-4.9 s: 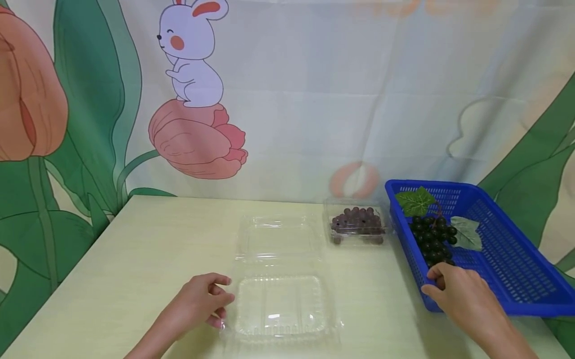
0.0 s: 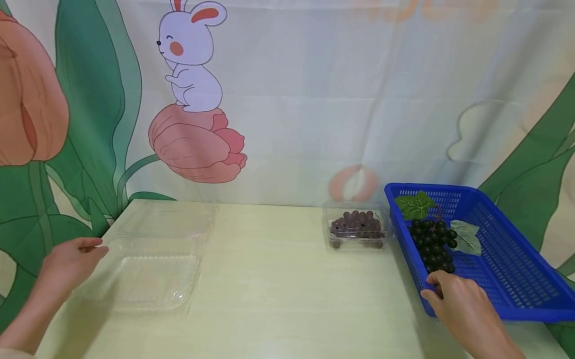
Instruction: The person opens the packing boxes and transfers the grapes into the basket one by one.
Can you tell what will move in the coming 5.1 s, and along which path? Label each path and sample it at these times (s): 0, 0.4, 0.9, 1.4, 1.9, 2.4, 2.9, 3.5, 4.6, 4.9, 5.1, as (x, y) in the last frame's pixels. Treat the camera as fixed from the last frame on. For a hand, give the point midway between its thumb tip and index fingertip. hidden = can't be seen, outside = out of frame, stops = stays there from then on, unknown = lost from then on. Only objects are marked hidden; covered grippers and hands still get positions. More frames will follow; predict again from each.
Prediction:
left hand: (117, 235) (145, 225) (192, 215) (230, 214) (258, 218) (278, 221) (289, 222) (304, 225) (316, 225) stops

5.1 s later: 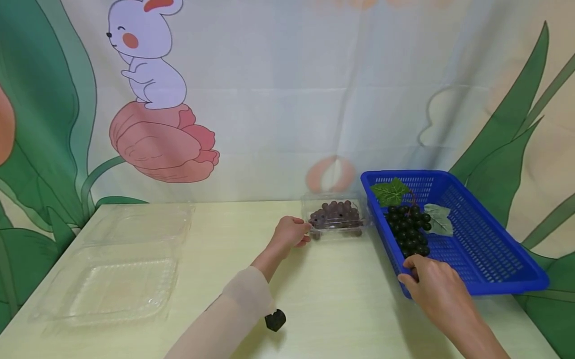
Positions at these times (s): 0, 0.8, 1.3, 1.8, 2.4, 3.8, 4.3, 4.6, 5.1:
clear plastic box of red grapes: (335, 217) (335, 217) (326, 223) (315, 227) (308, 231) (283, 240) (273, 243) (268, 244) (265, 246)
left hand: (299, 220) (303, 223) (291, 227) (281, 231) (274, 238) (249, 247) (238, 251) (234, 251) (230, 253)

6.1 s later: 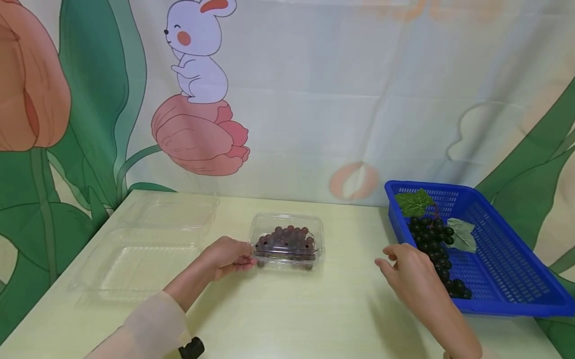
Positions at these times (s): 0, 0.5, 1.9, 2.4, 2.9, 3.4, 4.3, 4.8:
clear plastic box of red grapes: (287, 242) (287, 241) (287, 241) (286, 241) (286, 241) (287, 245) (290, 255) (292, 261)
left hand: (251, 248) (251, 247) (250, 245) (249, 244) (250, 245) (250, 247) (251, 258) (251, 263)
right hand: (361, 249) (342, 245) (313, 243) (312, 243) (312, 244) (313, 247) (312, 261) (314, 270)

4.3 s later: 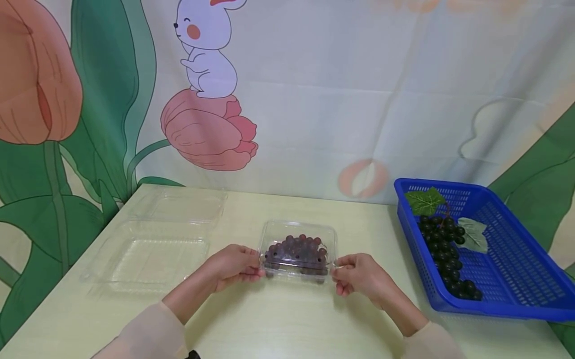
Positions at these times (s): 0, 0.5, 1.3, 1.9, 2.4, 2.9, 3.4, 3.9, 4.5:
clear plastic box of red grapes: (297, 252) (299, 258) (302, 271) (302, 281) (303, 289) (304, 294) stops
left hand: (258, 254) (259, 259) (261, 274) (259, 283) (259, 289) (259, 296) stops
right hand: (319, 259) (321, 267) (326, 280) (328, 289) (330, 297) (333, 300) (334, 297) (338, 286) (320, 287)

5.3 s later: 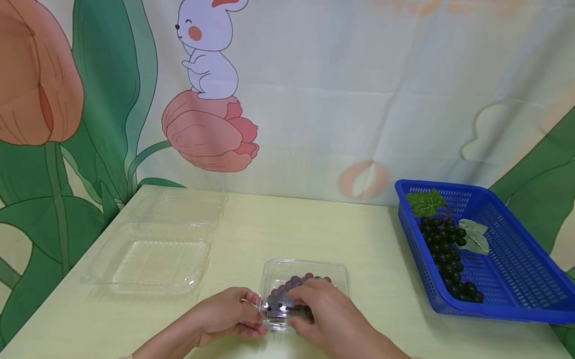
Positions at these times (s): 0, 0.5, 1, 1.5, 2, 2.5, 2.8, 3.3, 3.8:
right hand: (283, 297) (265, 297) (258, 300) (251, 296) (251, 296) (256, 302) (260, 302) (261, 299) (263, 297)

